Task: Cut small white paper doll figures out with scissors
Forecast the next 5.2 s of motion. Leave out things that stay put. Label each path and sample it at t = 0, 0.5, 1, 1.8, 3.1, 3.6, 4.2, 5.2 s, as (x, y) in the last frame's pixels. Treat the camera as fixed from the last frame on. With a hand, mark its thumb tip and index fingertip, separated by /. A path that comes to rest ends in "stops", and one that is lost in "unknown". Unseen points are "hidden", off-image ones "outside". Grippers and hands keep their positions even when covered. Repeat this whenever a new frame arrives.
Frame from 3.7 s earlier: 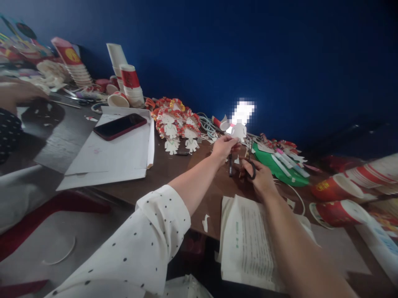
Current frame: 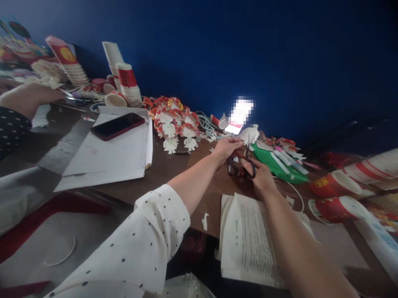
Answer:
black-handled scissors: (247, 161) (247, 162) (247, 162) (246, 162) (246, 162) (245, 162) (245, 162) (260, 160)
white paper doll cutout: (250, 136) (250, 136) (250, 136) (249, 136) (249, 136) (250, 137) (251, 137) (242, 134)
left hand: (248, 142)/(243, 142) (246, 143)/(243, 142) (246, 143)/(242, 142) (244, 142)/(242, 141) (244, 142)/(242, 141) (244, 142)/(243, 140) (244, 142)/(242, 140) (239, 142)/(237, 139)
right hand: (240, 159)/(237, 159) (240, 159)/(239, 165) (240, 159)/(238, 163) (240, 160)/(237, 162) (239, 159)/(240, 169) (239, 159)/(240, 169) (239, 160)/(236, 162) (251, 162)/(258, 155)

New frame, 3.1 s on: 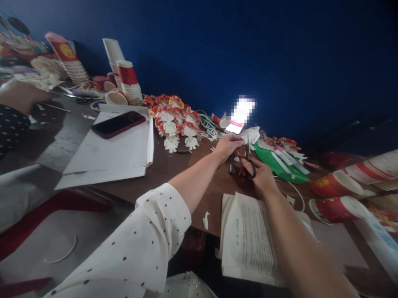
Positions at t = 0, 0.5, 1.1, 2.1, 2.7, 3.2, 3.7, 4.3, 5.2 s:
black-handled scissors: (248, 161) (247, 161) (247, 162) (261, 160) (259, 163) (259, 163) (262, 166) (258, 167) hidden
white paper doll cutout: (251, 136) (252, 137) (252, 136) (243, 133) (245, 138) (246, 140) (246, 140) (248, 142) (252, 151)
left hand: (245, 142)/(243, 141) (246, 142)/(244, 139) (246, 142)/(244, 140) (240, 141)/(238, 138) (241, 146)/(239, 143) (241, 146)/(239, 145) (242, 146)/(239, 145) (244, 149)/(241, 147) (252, 154)/(246, 153)
right hand: (240, 158)/(241, 168) (241, 158)/(241, 169) (240, 159)/(237, 162) (252, 161)/(259, 155) (258, 168)/(262, 167) (256, 166)/(259, 165) (260, 168)/(262, 168) (266, 157)/(264, 157) (253, 154)/(250, 156)

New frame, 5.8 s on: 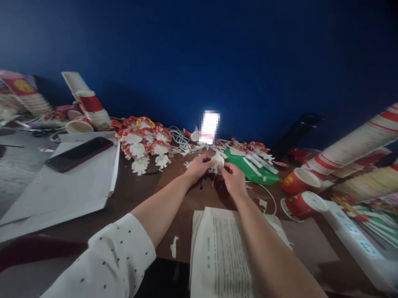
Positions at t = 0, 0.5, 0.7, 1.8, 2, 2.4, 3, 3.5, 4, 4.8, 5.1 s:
white paper doll cutout: (218, 161) (218, 164) (219, 164) (228, 159) (227, 160) (225, 161) (232, 149) (229, 154) stops
open printed book: (228, 253) (228, 253) (228, 253) (228, 253) (227, 258) (226, 259) (234, 248) stops
right hand: (219, 165)/(219, 167) (218, 165)/(217, 168) (220, 164)/(220, 167) (230, 161)/(227, 164) (229, 161)/(227, 164) (227, 162)/(225, 166) (235, 150)/(231, 153) (232, 155)/(229, 156) stops

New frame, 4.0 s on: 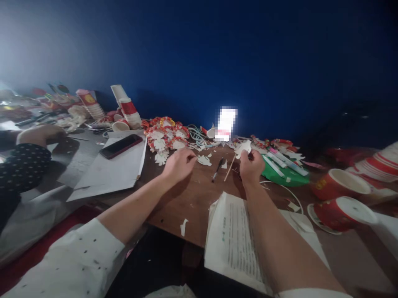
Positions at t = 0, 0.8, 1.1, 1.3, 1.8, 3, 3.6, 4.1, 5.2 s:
white paper doll cutout: (243, 149) (244, 149) (243, 149) (242, 149) (266, 153) (263, 150) (233, 149) (233, 152) (228, 152)
red and white paper cup piece: hidden hidden hidden hidden hidden (228, 146) (225, 148) (227, 152) (224, 154)
left hand: (195, 157)/(195, 159) (155, 156)/(155, 158) (198, 156)/(197, 158) (224, 152)/(224, 155) (235, 146)/(235, 147) (220, 145)/(219, 147) (221, 160)/(220, 161) (213, 150)/(215, 149) (219, 157)/(220, 157)
right hand: (245, 150)/(243, 152) (245, 150)/(243, 152) (245, 150)/(242, 152) (244, 150)/(241, 152) (266, 153)/(273, 150) (261, 148)/(267, 146) (233, 150)/(239, 156) (231, 152)/(232, 159) (227, 155)/(229, 159)

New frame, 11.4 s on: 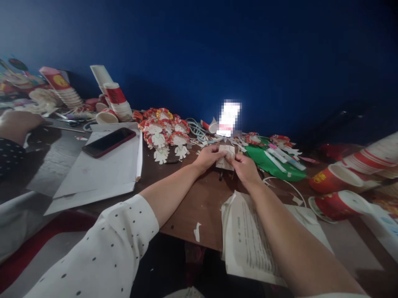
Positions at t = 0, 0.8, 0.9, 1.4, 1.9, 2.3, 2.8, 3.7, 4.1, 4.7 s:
left hand: (228, 152)/(227, 151) (228, 152)/(225, 152) (229, 152)/(226, 152) (228, 149)/(225, 150) (227, 149)/(224, 151) (227, 149)/(224, 151) (226, 152)/(225, 153) (227, 152)/(225, 152) (225, 144)/(226, 151) (229, 155)/(224, 154)
right hand: (224, 155)/(225, 161) (223, 155)/(224, 161) (223, 154)/(225, 161) (237, 149)/(234, 152) (241, 155)/(239, 156) (231, 154)/(231, 156) (224, 158)/(229, 157) (223, 156)/(225, 158) (227, 153)/(227, 156) (232, 154)/(230, 156)

